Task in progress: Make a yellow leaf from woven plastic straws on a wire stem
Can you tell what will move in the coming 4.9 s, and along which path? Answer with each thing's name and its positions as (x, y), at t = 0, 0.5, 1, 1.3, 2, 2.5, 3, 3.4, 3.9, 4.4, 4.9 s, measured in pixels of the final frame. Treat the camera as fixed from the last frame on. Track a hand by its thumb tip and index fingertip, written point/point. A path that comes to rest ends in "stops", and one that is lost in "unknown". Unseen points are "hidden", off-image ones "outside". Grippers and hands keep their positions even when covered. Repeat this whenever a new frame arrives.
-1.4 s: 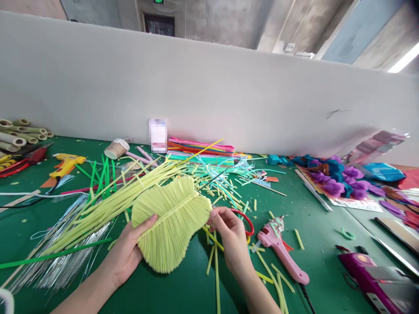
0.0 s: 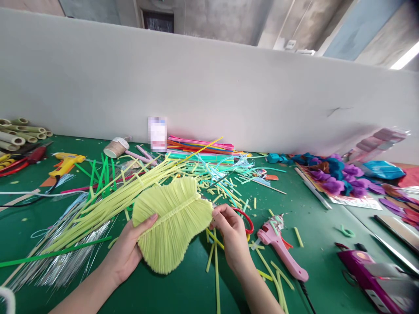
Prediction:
yellow-green woven leaf on wire stem: (171, 222) (172, 222) (171, 223) (172, 223) (172, 226) (171, 228) (174, 223) (196, 211) (163, 232) (159, 241) (162, 237)
long bright yellow pipe cleaner: (221, 246) (221, 246) (221, 246) (221, 246) (221, 246) (221, 246) (221, 246) (221, 246) (221, 246) (220, 236) (233, 187)
left hand: (159, 215)/(156, 204) (159, 216)/(157, 205) (159, 216)/(156, 203) (159, 215)/(157, 203) (160, 216)/(156, 203) (160, 218)/(157, 203) (139, 203)/(155, 201) (132, 200)/(136, 186) (175, 189)/(174, 182) (172, 212)/(176, 210) (176, 208)/(180, 194)
right hand: (214, 209)/(215, 216) (217, 207)/(214, 212) (213, 214)/(217, 218) (219, 207)/(215, 212) (213, 211)/(213, 207) (210, 213)/(210, 215) (215, 205)/(208, 210) (228, 189)/(220, 198) (201, 193)/(195, 199) (220, 223)/(217, 223) (248, 185)/(243, 183)

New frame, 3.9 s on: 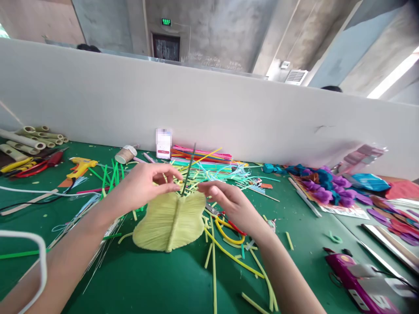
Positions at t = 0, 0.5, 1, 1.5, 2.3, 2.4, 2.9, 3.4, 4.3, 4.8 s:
yellow-green woven leaf on wire stem: (172, 222) (170, 228) (171, 227) (171, 229) (171, 233) (171, 233) (171, 235) (170, 236) (173, 232) (177, 229)
long bright yellow pipe cleaner: (232, 257) (216, 230) (223, 185) (223, 173) (222, 184) (206, 185) (216, 184) (224, 187) (216, 205) (211, 201)
left hand: (183, 188)/(181, 183) (180, 206)/(183, 205) (183, 204)/(185, 193) (183, 207)/(185, 198) (184, 206)/(186, 200) (184, 207)/(185, 200) (186, 210)/(186, 204) (187, 206)/(184, 205) (187, 203)/(183, 202) (184, 196)/(180, 194)
right hand: (203, 192)/(198, 198) (218, 221)/(215, 221) (238, 185)/(235, 185) (224, 173)/(224, 178) (196, 191)/(196, 195) (195, 189)/(196, 193) (195, 189)/(195, 195) (197, 193)/(190, 196) (210, 201)/(200, 199) (209, 196)/(197, 193)

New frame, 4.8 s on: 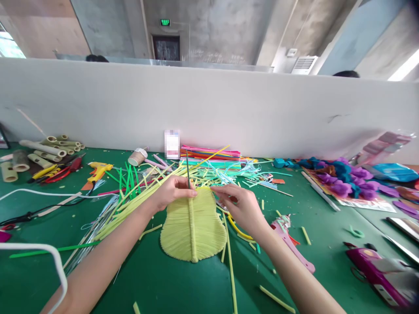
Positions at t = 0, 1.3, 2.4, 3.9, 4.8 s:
yellow-green woven leaf on wire stem: (192, 226) (194, 219) stops
long bright yellow pipe cleaner: (226, 198) (225, 194) (227, 194) (224, 208) (221, 210)
left hand: (197, 195)/(193, 193) (193, 186)/(189, 185) stops
right hand: (221, 194)/(209, 191) (223, 190)/(213, 185) (224, 189)/(217, 185) (217, 199)/(208, 188) (222, 208)/(209, 197)

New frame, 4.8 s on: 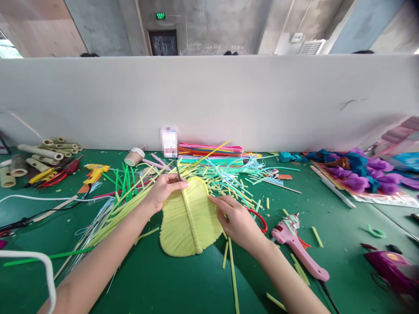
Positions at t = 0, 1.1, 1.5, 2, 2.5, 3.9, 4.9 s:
yellow-green woven leaf on wire stem: (191, 220) (187, 223) (187, 219) (187, 218) (188, 216) (189, 214) (193, 211)
long bright yellow pipe cleaner: (221, 212) (217, 214) (216, 212) (217, 210) (218, 209) (217, 206) (217, 197)
left hand: (190, 186)/(186, 184) (187, 188)/(185, 188) (185, 184)/(183, 184) (183, 182)/(181, 181) (182, 180)/(180, 178) (184, 181)/(181, 179) (183, 176)/(179, 175)
right hand: (222, 210)/(207, 198) (215, 214)/(204, 204) (217, 210)/(207, 204) (221, 208)/(207, 200) (219, 208)/(208, 197) (219, 203)/(210, 197) (226, 197)/(217, 191)

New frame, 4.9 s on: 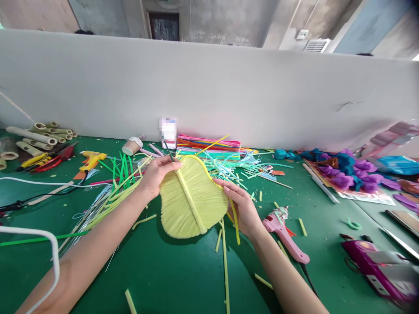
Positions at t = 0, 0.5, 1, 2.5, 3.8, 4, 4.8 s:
yellow-green woven leaf on wire stem: (191, 199) (198, 202) (201, 202) (190, 211) (179, 206) (183, 203) (176, 201)
long bright yellow pipe cleaner: (217, 183) (223, 182) (225, 179) (252, 226) stops
pink hot glue gun: (282, 232) (282, 232) (282, 232) hidden (334, 184) (303, 163) (216, 186)
left hand: (183, 165)/(179, 164) (187, 166)/(182, 167) (189, 168)/(184, 168) (197, 192)/(197, 184) (188, 185)/(184, 179) (190, 183)/(185, 177) (183, 166)/(187, 168)
right hand: (223, 187)/(215, 181) (230, 186)/(221, 182) (233, 185)/(226, 179) (250, 202)/(249, 198) (307, 178)/(317, 178) (273, 161)/(272, 172) (222, 183)/(220, 185)

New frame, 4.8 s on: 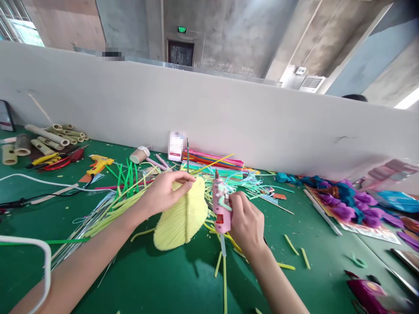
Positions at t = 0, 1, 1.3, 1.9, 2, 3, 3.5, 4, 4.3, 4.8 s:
yellow-green woven leaf on wire stem: (183, 216) (181, 216) (184, 220) (188, 221) (188, 221) (173, 233) (173, 261) (167, 248) (150, 279) (182, 284)
pink hot glue gun: (222, 205) (209, 211) (213, 209) (235, 199) (236, 198) (281, 224) (282, 223) (284, 225) (283, 228) (283, 228)
left hand: (193, 182)/(195, 184) (195, 183)/(195, 187) (195, 187)/(195, 189) (202, 192)/(201, 194) (203, 192)/(201, 194) (183, 195)/(183, 190) (179, 217)/(179, 210) (170, 204)/(168, 200) (163, 208)/(167, 216) (171, 219)/(178, 214)
right hand: (228, 203)/(226, 205) (213, 210)/(212, 211) (211, 210)/(215, 210) unknown

